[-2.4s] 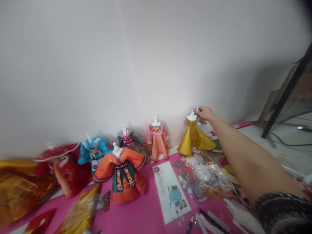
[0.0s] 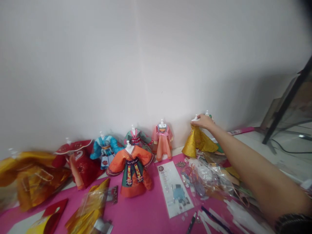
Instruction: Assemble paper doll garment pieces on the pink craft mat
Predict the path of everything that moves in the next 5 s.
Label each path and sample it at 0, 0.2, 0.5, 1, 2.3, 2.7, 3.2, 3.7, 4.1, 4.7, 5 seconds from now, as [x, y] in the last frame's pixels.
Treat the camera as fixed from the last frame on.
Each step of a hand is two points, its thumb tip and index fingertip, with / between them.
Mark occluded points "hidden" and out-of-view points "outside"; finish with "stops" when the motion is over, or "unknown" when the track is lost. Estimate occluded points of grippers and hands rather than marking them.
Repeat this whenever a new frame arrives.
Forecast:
mini mannequin in gold skirt: [197, 138] [197, 137] [198, 125] [199, 156] hidden hidden hidden hidden hidden hidden hidden
right hand: [193, 120]/[197, 119] [194, 120]/[197, 118] [196, 108]/[201, 106] [195, 117]/[202, 118] unknown

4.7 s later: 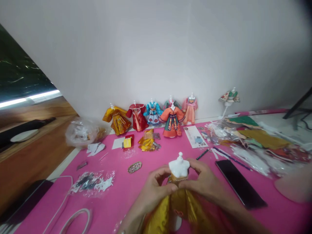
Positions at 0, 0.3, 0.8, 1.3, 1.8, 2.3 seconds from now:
mini mannequin in gold skirt: [179, 195] [178, 194] [170, 197] [168, 200] [168, 199] [174, 190]
left hand: [180, 190]/[181, 174] [180, 190]/[181, 170] [170, 186]/[172, 168] [163, 190]/[173, 170] [165, 189]/[173, 174] [177, 177]/[173, 164]
right hand: [177, 182]/[181, 176] [175, 184]/[180, 172] [178, 183]/[174, 171] [177, 175]/[176, 182] [178, 182]/[179, 190] [178, 177]/[180, 176]

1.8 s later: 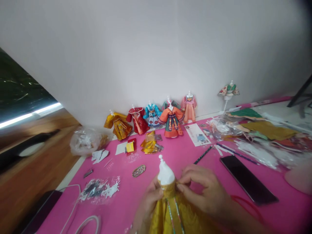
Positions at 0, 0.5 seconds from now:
mini mannequin in gold skirt: [170, 203] [177, 192]
left hand: [166, 192]/[174, 176] [178, 179]/[174, 166]
right hand: [179, 184]/[181, 193] [179, 179]/[182, 177]

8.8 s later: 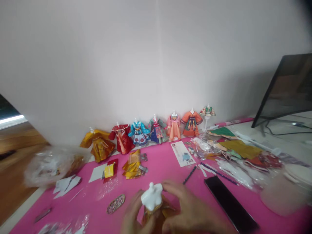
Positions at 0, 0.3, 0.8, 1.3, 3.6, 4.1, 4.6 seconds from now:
mini mannequin in gold skirt: [154, 216] [155, 231] [156, 226] [156, 223] hidden hidden [160, 201]
right hand: [163, 233]/[155, 197] [161, 229]/[155, 201] [164, 217]/[158, 203] [158, 211]/[160, 196] [190, 108]/[192, 109] [193, 102]/[194, 103] [170, 147]/[166, 146]

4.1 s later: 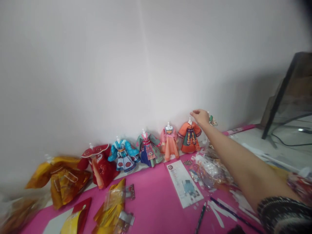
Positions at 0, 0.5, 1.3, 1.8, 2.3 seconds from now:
right hand: [191, 112]/[193, 112] [167, 215]/[159, 206] unknown

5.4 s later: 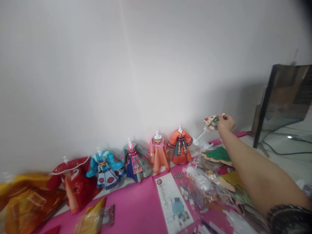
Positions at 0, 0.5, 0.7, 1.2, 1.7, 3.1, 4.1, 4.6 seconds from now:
white mini mannequin with beige and green waistband: [211, 126] [220, 120] [221, 122] [208, 166] hidden hidden hidden hidden
green and cream floral doll jacket: [213, 120] [223, 114] [225, 115] [205, 147] hidden hidden hidden hidden
right hand: [219, 114]/[220, 115] [231, 105]/[232, 105] [231, 106]/[231, 108] [200, 130]/[201, 135] unknown

